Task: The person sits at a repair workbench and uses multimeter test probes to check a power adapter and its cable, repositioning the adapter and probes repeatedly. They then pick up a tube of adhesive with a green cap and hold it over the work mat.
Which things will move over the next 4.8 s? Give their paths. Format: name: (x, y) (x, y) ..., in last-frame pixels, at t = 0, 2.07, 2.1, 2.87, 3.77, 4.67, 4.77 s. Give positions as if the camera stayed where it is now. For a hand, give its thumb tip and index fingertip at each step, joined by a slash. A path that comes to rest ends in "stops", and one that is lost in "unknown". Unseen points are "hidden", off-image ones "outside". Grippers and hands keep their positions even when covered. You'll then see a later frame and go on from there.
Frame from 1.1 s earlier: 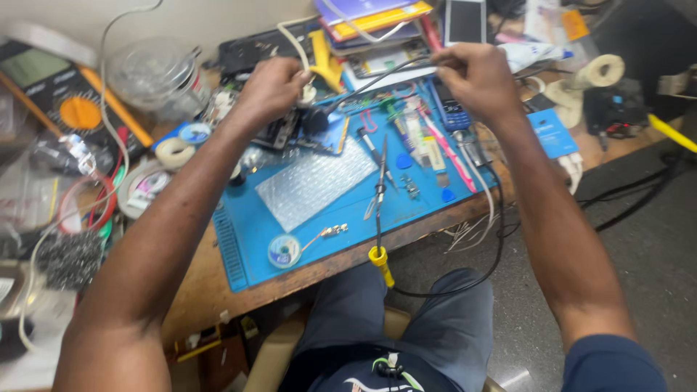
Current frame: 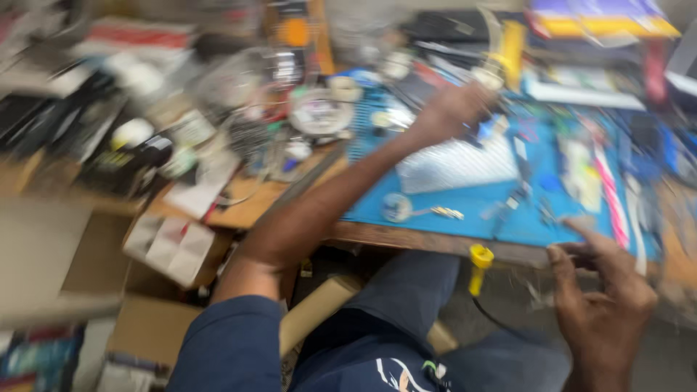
black power plug with cord: (470, 133) hidden hidden (534, 119) hidden (484, 121) (480, 125)
red multimeter probe: hidden (515, 197) (517, 194) (440, 150) (438, 162) (433, 155) (435, 157)
black multimeter probe: hidden (529, 192) (533, 188) (459, 139) (469, 134) (510, 96) (512, 91)
right hand: (554, 243)/(576, 216) (510, 168)/(510, 166) (514, 159)/(511, 157) (514, 139)/(520, 102) (470, 176)/(471, 140) (532, 110)/(532, 101) (532, 115)/(527, 107)

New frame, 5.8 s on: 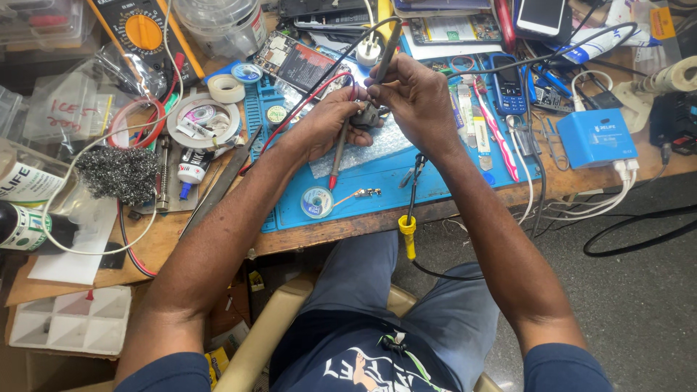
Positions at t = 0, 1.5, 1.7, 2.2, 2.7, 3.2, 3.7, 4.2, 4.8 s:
red multimeter probe: (340, 152) (336, 159) (339, 154) (359, 137) (383, 52) (389, 34) (385, 52) stops
black multimeter probe: (387, 57) (367, 76) (368, 65) (343, 47) (357, 66) (370, 38) (370, 53) stops
left hand: (362, 98)/(377, 100) (370, 85)/(380, 100) (371, 86)/(377, 102) (339, 63)/(368, 99) (371, 96)/(378, 100) (365, 96)/(382, 103) (361, 97)/(373, 103) stops
right hand: (372, 87)/(372, 76) (370, 99)/(385, 91) (332, 172)/(356, 167) (358, 146)/(357, 155) (367, 70)/(381, 70) (371, 69)/(370, 60) (363, 75)/(364, 60) stops

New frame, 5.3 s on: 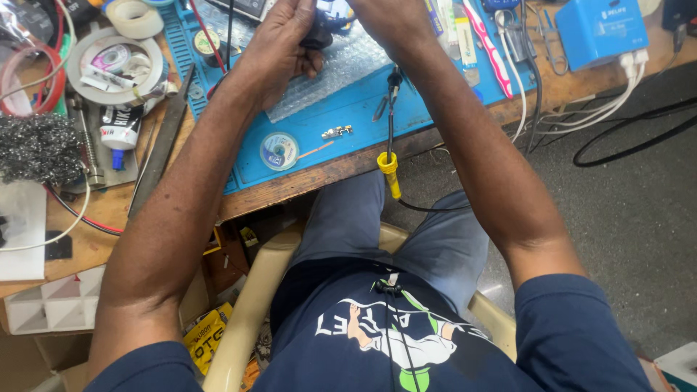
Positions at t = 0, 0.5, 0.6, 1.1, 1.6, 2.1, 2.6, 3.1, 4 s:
red multimeter probe: hidden hidden hidden (480, 114) outside (476, 13) (470, 122) (471, 123) (468, 110)
left hand: outside/(332, 15) outside/(324, 11) outside/(323, 8) (304, 1)/(315, 23) (301, 4)/(313, 26) (301, 8)/(313, 28) stops

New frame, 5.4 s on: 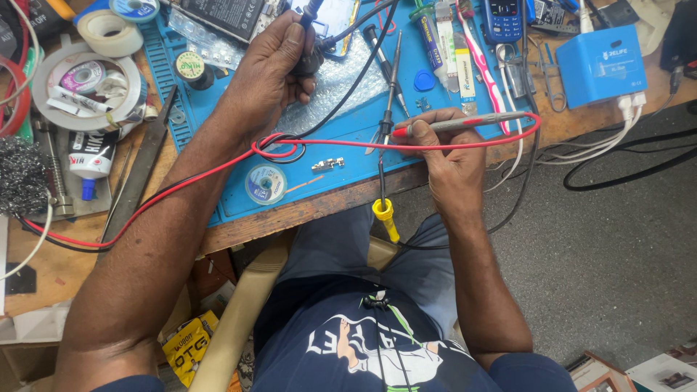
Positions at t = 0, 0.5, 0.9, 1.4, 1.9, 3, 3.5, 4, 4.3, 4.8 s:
black power plug with cord: (309, 59) (309, 58) (309, 59) (318, 56) (328, 62) (290, 55) (301, 76) (306, 73) stops
red multimeter probe: (457, 123) (454, 125) (457, 127) (461, 184) (443, 182) (459, 183) (486, 209) (455, 229) (437, 230) (438, 240)
black multimeter probe: (311, 11) (307, 17) hidden hidden hidden (365, 91) (394, 90) (278, 300) hidden hidden
soldering iron with yellow handle: (386, 128) (386, 128) (386, 128) (386, 128) (386, 128) (431, 145) (468, 159) (425, 195) (407, 194) (384, 204)
left hand: (296, 28)/(313, 47) (296, 28)/(309, 52) (297, 28)/(309, 54) (306, 26)/(322, 46) (316, 37)/(333, 53) (313, 88)/(311, 79) (290, 81)/(299, 70) (224, 267)/(248, 260) (180, 329)/(177, 330) (363, 196)/(374, 178)
right hand: (415, 122)/(413, 125) (414, 126)/(413, 126) (415, 128)/(415, 127) (421, 159)/(426, 144) (405, 158)/(408, 146) (428, 158)/(441, 155) (463, 173)/(483, 184) (424, 200)/(450, 212) (402, 207)/(430, 212) (393, 229)/(428, 223)

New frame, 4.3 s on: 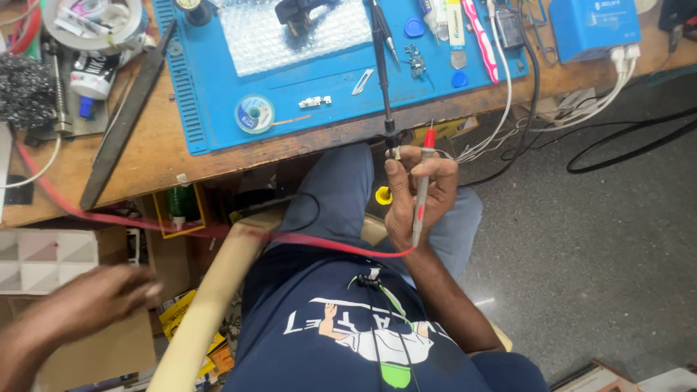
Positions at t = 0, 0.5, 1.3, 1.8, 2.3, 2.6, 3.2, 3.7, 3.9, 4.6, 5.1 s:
red multimeter probe: (424, 187) (422, 194) (401, 184) (416, 178) (388, 187) (392, 185) (393, 163) (397, 159) (402, 157) (388, 167) (371, 175)
soldering iron with yellow handle: (391, 138) (363, 135) (344, 114) (337, 95) (339, 100) (339, 101) (340, 101) (341, 108) (343, 110) (335, 113) (334, 116)
left hand: (169, 280)/(167, 283) (346, 136)/(359, 123) (342, 124)/(339, 115) (333, 106)/(337, 94) (338, 110)/(345, 90) (335, 111)/(348, 90) (346, 123)/(350, 95) (349, 129)/(347, 95) (329, 110)/(334, 88) (340, 137)/(324, 102) (336, 135)/(317, 105)
right hand: (390, 165)/(418, 169) (379, 182)/(414, 176) (364, 161)/(389, 158) (380, 155)/(399, 151) (363, 161)/(379, 163) (363, 161)/(380, 160) (358, 143)/(381, 137) (354, 149)/(383, 133) (356, 151)/(387, 130) (350, 149)/(374, 140) (347, 151)/(365, 152)

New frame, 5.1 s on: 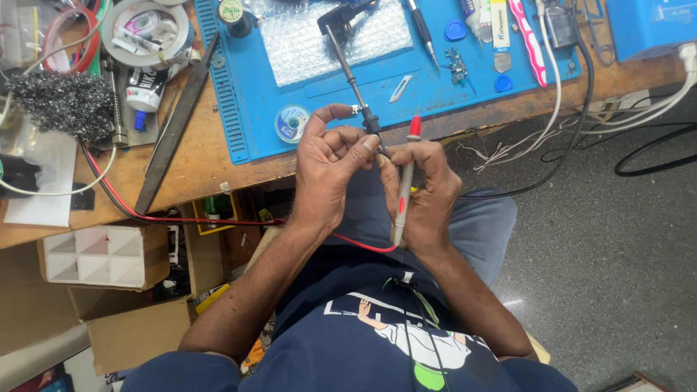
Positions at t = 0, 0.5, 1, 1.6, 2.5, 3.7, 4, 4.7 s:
red multimeter probe: (406, 181) (415, 183) (423, 160) (424, 154) (414, 156) (419, 149) (424, 144) (420, 142)
soldering iron with yellow handle: (371, 123) (369, 126) (370, 122) (370, 117) (352, 99) (364, 116) stops
left hand: (371, 141)/(351, 110) (365, 133)/(366, 114) (368, 122)/(371, 111) (368, 122)/(372, 109) (343, 98)/(346, 85) (358, 120)/(369, 97) (357, 122)/(365, 101) (362, 120)/(367, 106)
right hand: (382, 156)/(400, 157) (380, 162)/(403, 158) (375, 155)/(406, 135) (377, 147)/(407, 126) (372, 149)/(397, 129) (379, 136)/(399, 117) (381, 138)/(402, 113) (380, 135)/(398, 107)

